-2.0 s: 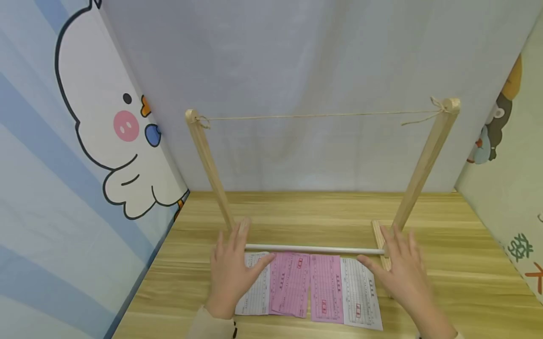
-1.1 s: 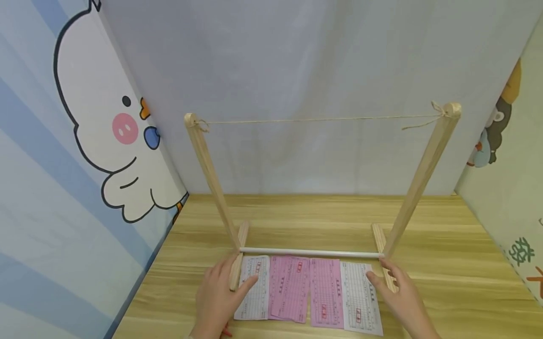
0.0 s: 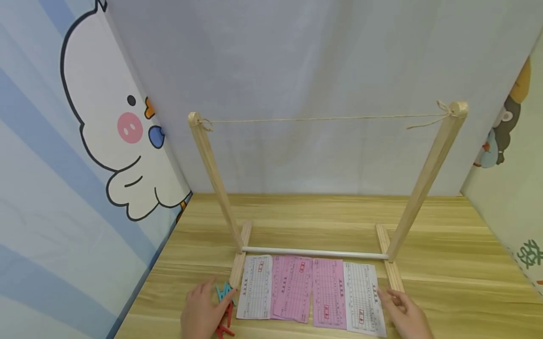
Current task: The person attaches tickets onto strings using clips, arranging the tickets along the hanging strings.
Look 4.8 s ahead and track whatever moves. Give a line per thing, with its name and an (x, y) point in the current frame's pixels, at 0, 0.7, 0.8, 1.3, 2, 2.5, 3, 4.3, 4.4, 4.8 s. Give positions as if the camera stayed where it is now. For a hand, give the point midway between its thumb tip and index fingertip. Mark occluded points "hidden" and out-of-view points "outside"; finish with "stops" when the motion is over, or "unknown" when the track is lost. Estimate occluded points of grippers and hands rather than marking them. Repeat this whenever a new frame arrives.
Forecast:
light blue clip: (223, 292) (223, 292) (223, 292) (223, 292) (223, 290) (223, 289) (223, 288) (234, 266) (238, 263) (248, 263)
left hand: (226, 276) (227, 283) (226, 283) (225, 283) (222, 287) (222, 286) (222, 285) (235, 264) (239, 263) (249, 261)
right hand: (374, 281) (374, 289) (372, 289) (366, 292) (367, 293) (367, 294) (369, 296) stops

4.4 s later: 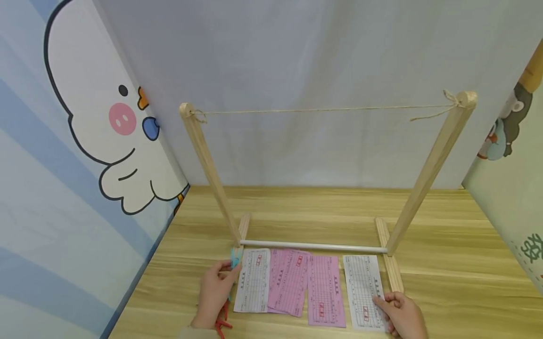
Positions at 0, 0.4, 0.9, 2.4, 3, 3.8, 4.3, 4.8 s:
white paper ticket: (365, 292) (364, 293) (364, 292) (366, 263) (371, 246) (380, 222) (383, 207) (395, 187)
light blue clip: (235, 258) (246, 258) (256, 256) (279, 257) (291, 250) (305, 220) (323, 204) (344, 179)
left hand: (236, 258) (247, 255) (258, 253) (283, 247) (292, 245) (305, 218) (317, 199) (338, 176)
right hand: (367, 293) (367, 294) (366, 292) (371, 268) (375, 252) (384, 232) (388, 217) (396, 203)

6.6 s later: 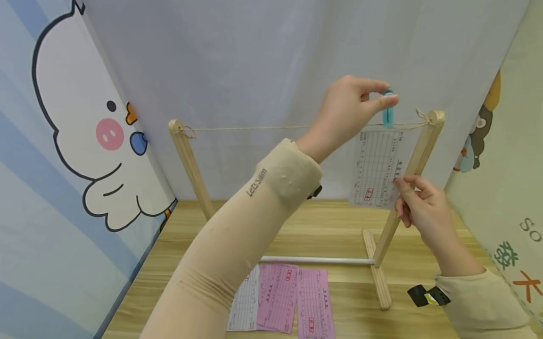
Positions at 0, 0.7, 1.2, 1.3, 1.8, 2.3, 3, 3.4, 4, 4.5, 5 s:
light blue clip: (389, 109) (386, 124) stops
left hand: (385, 100) (385, 114) (383, 117) (383, 117) (378, 115) (372, 130) (331, 180) (306, 201) (275, 233) (251, 248) (227, 260)
right hand: (384, 182) (384, 183) (383, 185) (383, 185) (384, 183) (392, 184) (380, 208) (374, 221) (362, 238) (352, 250) (346, 260)

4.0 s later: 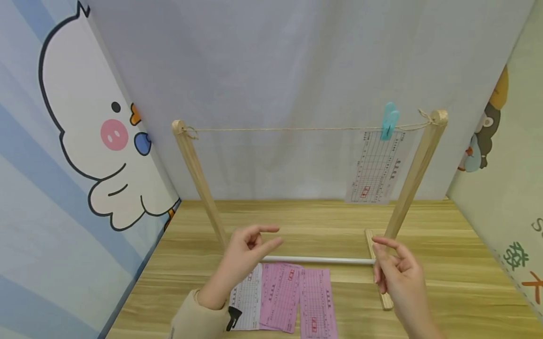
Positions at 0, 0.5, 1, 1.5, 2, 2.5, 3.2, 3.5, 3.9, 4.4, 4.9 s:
left hand: (277, 232) (254, 248) (230, 259) (219, 275) (222, 286) (220, 294) (223, 301) (221, 300) (217, 297) stops
right hand: (364, 238) (354, 250) (348, 260) (337, 273) (333, 280) (330, 285) (321, 287) stops

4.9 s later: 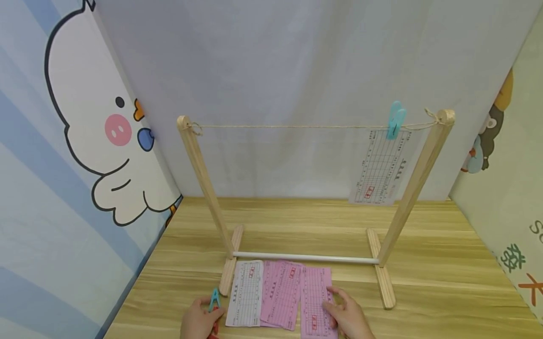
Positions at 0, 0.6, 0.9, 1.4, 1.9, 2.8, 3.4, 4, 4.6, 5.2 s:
pink paper ticket: (318, 302) (318, 301) (320, 300) (320, 298) (321, 296) (324, 286) (325, 277) (325, 264) (322, 256) (320, 240)
light blue clip: (215, 299) (211, 297) (209, 296) (209, 290) (220, 281) (221, 272) (229, 265) (237, 250) (244, 233) (255, 202)
left hand: (217, 297) (211, 294) (209, 292) (207, 281) (217, 269) (220, 256) (229, 248) (237, 236) (245, 220) (259, 191)
right hand: (318, 288) (322, 288) (322, 289) (323, 293) (325, 290) (328, 281) (327, 274) (328, 264) (327, 255) (326, 242)

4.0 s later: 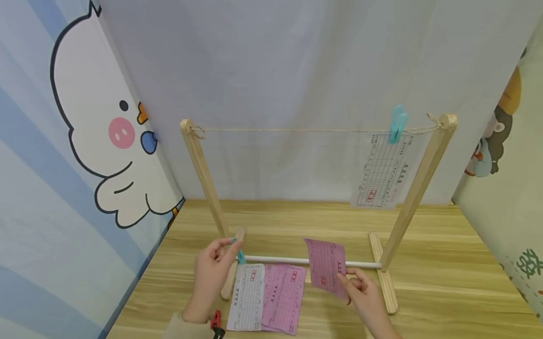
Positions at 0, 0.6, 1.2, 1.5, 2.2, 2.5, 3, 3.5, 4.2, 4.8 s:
pink paper ticket: (327, 267) (324, 259) (322, 243) (323, 232) (330, 210) (332, 200) (333, 190) (335, 183) (338, 178) (340, 176)
light blue clip: (238, 252) (246, 236) (258, 205) (269, 188) (294, 164) (303, 153) (311, 129) (326, 113) (343, 119) (346, 125)
left hand: (239, 238) (247, 223) (261, 194) (271, 180) (296, 155) (305, 145) (313, 124) (327, 106) (347, 106) (348, 112)
right hand: (330, 267) (329, 259) (328, 246) (330, 236) (337, 216) (339, 207) (338, 198) (341, 191) (346, 182) (346, 181)

